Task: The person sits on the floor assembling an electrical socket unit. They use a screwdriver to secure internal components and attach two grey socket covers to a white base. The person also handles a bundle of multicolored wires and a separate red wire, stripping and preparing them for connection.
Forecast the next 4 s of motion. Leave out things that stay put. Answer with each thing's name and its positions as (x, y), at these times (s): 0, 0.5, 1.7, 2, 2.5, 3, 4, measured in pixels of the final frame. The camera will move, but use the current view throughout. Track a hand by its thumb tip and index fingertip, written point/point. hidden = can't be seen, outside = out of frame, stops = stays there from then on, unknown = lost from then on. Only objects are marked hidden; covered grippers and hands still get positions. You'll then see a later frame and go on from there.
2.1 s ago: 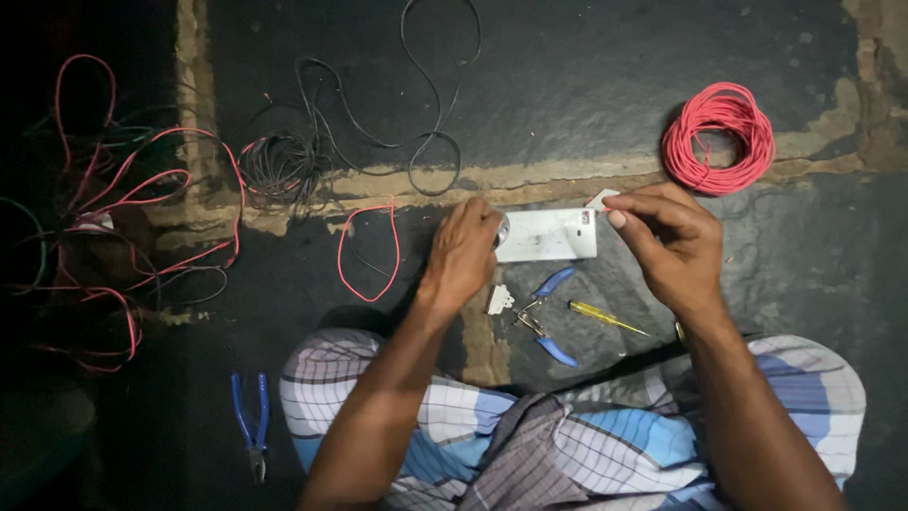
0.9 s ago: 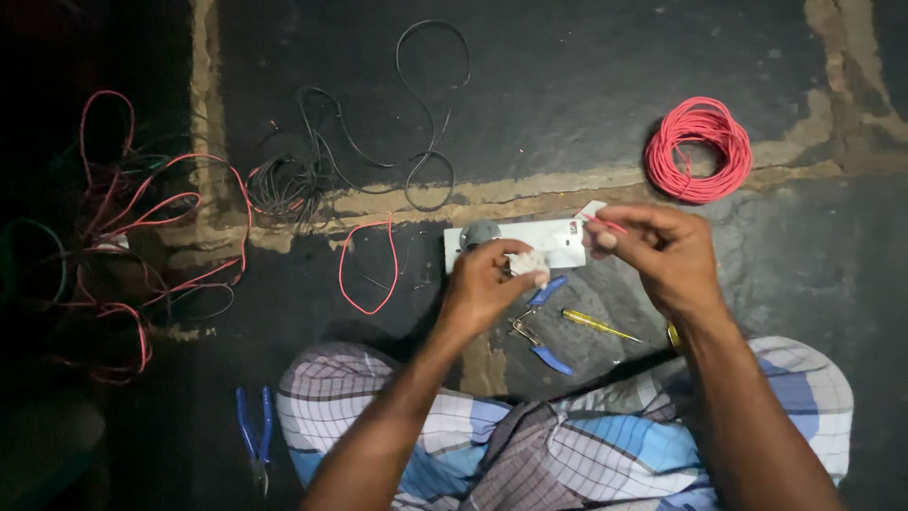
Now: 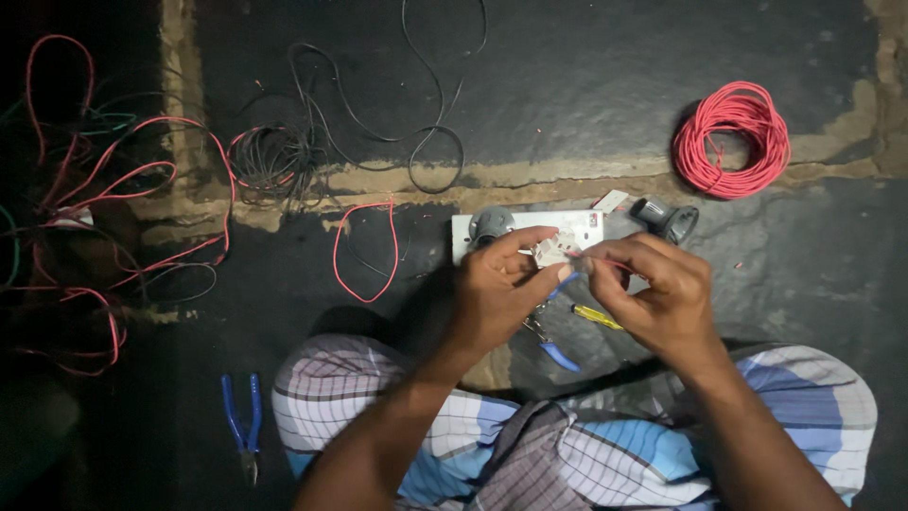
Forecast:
small white switch module: (553, 251) (552, 254) (565, 244) (567, 244) (531, 202) (554, 228) (573, 279)
short red wire piece: (599, 261) (602, 266) (598, 288) (594, 287) (554, 234) (576, 267) (585, 320)
yellow screwdriver: (603, 318) (603, 318) (603, 318) (603, 318) (603, 318) (663, 266) (666, 268)
left hand: (562, 273)/(557, 235) (566, 271)/(559, 234) (565, 274)/(551, 250) (560, 267)/(550, 247) (517, 212)/(508, 196) (550, 245)/(544, 220) (568, 290)/(581, 264)
right hand: (596, 264)/(593, 250) (587, 263)/(589, 252) (581, 275)/(589, 268) (578, 274)/(577, 257) (609, 285)/(624, 274) (674, 275)/(682, 243) (693, 271)/(742, 246)

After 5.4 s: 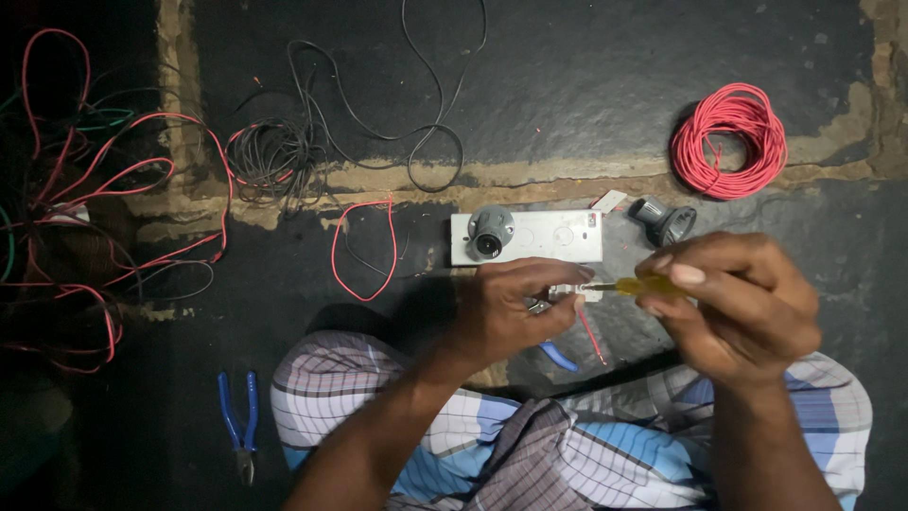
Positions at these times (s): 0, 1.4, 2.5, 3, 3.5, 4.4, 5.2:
small white switch module: (575, 292) (574, 294) (575, 295) (573, 294) (572, 293) (571, 282) (517, 208)
short red wire piece: (592, 335) (594, 335) (595, 333) (594, 332) (593, 332) (594, 314) (545, 231)
yellow screwdriver: (648, 287) (646, 280) (656, 276) (649, 285) (644, 286) (669, 273) (687, 253)
left hand: (577, 301)/(586, 278) (580, 302)/(588, 278) (580, 302)/(589, 280) (574, 301)/(585, 277) (570, 303)/(581, 277) (572, 291)/(578, 266) (506, 225)/(491, 204)
right hand: (647, 292)/(677, 259) (659, 280)/(668, 254) (662, 293)/(669, 253) (651, 293)/(656, 264) (641, 285)/(654, 256) (625, 274)/(657, 246) (645, 243)/(644, 207)

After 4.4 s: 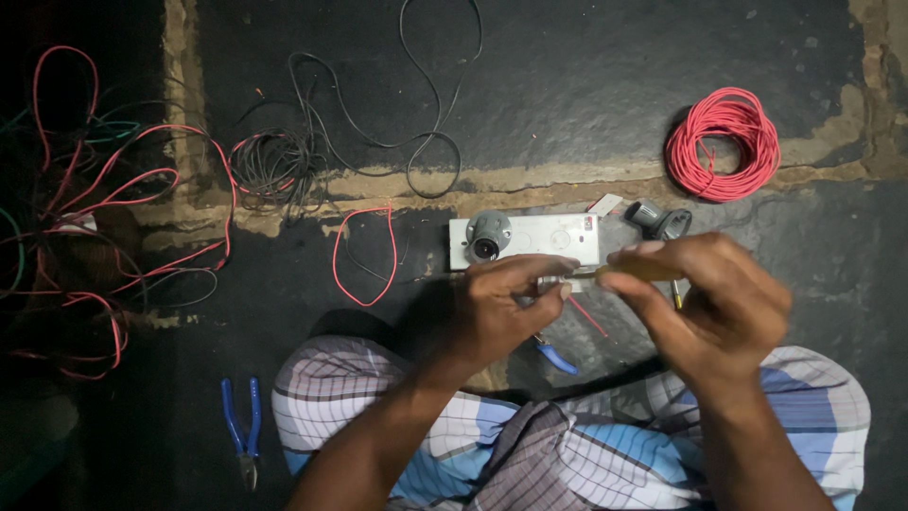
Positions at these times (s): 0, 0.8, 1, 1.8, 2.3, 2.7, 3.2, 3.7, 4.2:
small white switch module: (565, 284) (511, 211) (510, 210) (546, 229) (487, 187) (483, 182) (497, 193) (500, 200) (494, 202)
short red wire piece: (587, 315) (538, 234) (538, 232) (554, 262) (508, 215) (507, 206) (519, 210) (522, 216) (518, 218)
yellow screwdriver: (638, 268) (664, 242) (638, 253) (604, 257) hidden hidden hidden hidden hidden
grey round socket holder: (658, 221) (658, 221) (658, 221) (658, 221) (661, 217) (685, 195) (539, 250) (547, 246) (538, 247)
left hand: (565, 293)/(571, 269) (500, 229)/(485, 208) (502, 226)/(487, 205) (535, 254)/(541, 223) (485, 206)/(478, 170) (483, 197)/(481, 167) (497, 192)/(497, 176) (496, 200)/(497, 183) (491, 203)/(492, 185)
right hand: (615, 275)/(646, 246) (636, 244)/(635, 209) (591, 259)/(590, 234) (573, 261)/(566, 254) (659, 237)/(687, 190) (667, 224)/(694, 179) (543, 270)/(534, 227) (548, 268)/(548, 223) (537, 271)/(536, 227)

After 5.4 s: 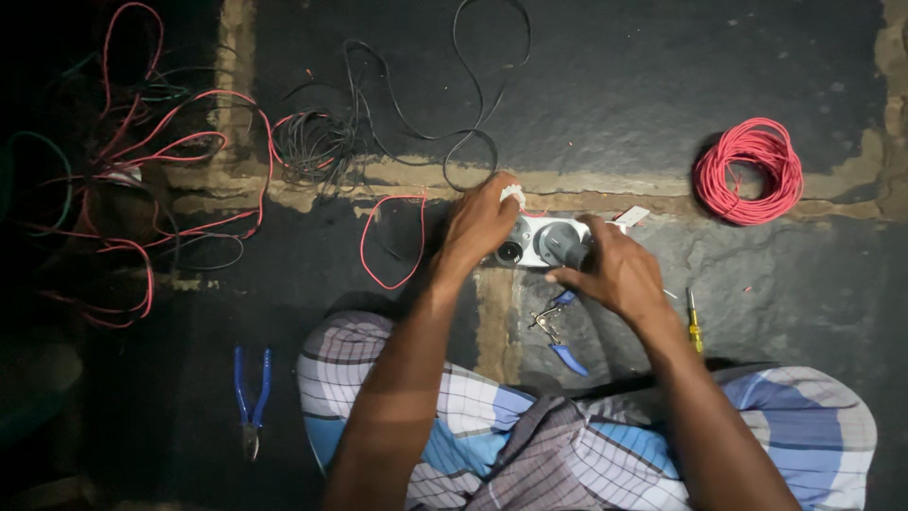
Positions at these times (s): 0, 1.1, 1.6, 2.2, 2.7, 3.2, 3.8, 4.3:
yellow screwdriver: (667, 292) hidden hidden hidden hidden hidden (649, 303) (655, 300)
right hand: (553, 277)/(583, 217) (559, 275)/(559, 229) stops

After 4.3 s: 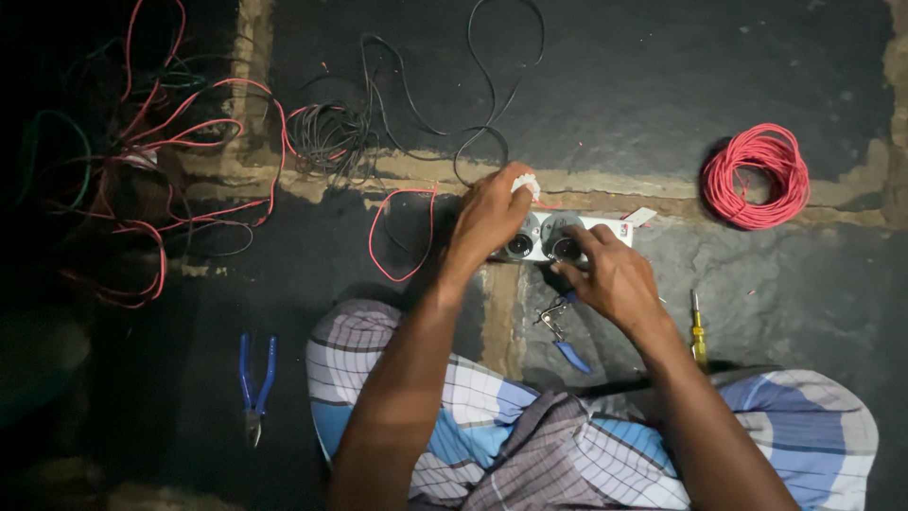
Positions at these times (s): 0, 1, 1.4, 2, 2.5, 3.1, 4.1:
small white switch module: (526, 185) (533, 178) (563, 205) (579, 228) (571, 210) (587, 223) (603, 232)
short red wire piece: (546, 206) (552, 197) (571, 231) (586, 269) (582, 237) (604, 231) (601, 241)
yellow screwdriver: (663, 301) (661, 214) (711, 213) (705, 243) (681, 252) (652, 263) (646, 256)
left hand: (524, 188)/(527, 173) (534, 186)/(531, 167) (554, 211)/(568, 190) (581, 247)/(591, 217) (564, 214)/(570, 194) (578, 227)/(586, 208) (579, 236)/(599, 218)
right hand: (558, 268)/(572, 227) (663, 228)/(654, 189) (737, 217)/(756, 200) (750, 250)/(786, 242) (655, 249)/(661, 230) (611, 240)/(626, 228) (616, 240)/(627, 244)

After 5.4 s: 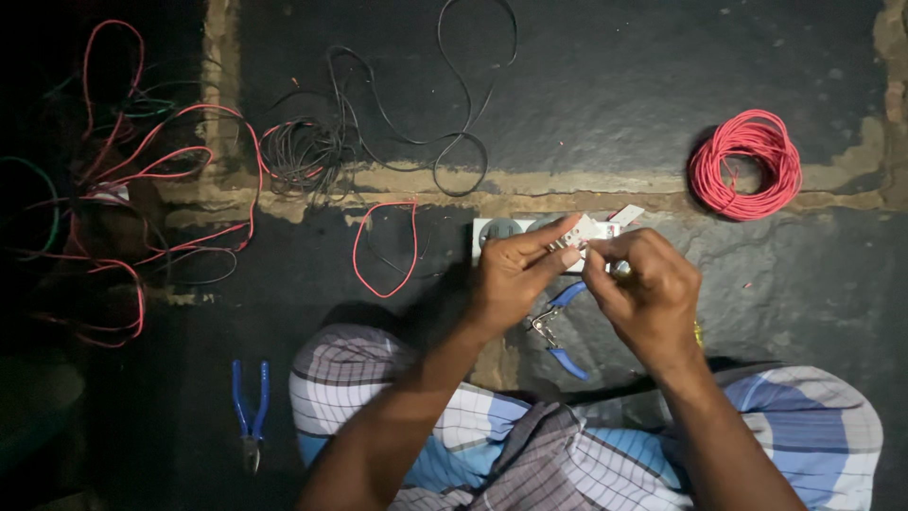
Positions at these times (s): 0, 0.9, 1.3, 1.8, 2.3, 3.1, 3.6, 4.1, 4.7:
short red wire piece: (585, 246) (589, 246) (589, 244) (588, 243) (587, 242) (579, 242) (575, 244) (565, 243) (564, 242)
yellow screwdriver: (620, 268) (637, 261) (646, 264) (652, 269) (631, 260) (631, 276) (663, 256) (708, 237) (642, 251)
left hand: (572, 256)/(578, 219) (577, 259)/(577, 227) (586, 268)/(584, 237) (586, 274)/(587, 246) (568, 244)/(580, 216) (561, 242)/(581, 216) (567, 245)/(572, 216) (577, 257)/(577, 216) (576, 253)/(575, 220)
right hand: (588, 251)/(601, 251) (597, 244)/(605, 238) (604, 248)/(613, 243) (611, 249)/(619, 246) (589, 242)/(594, 230) (587, 256)/(593, 241) (655, 260)/(642, 226) (734, 232)/(766, 217) (652, 254)/(688, 250)

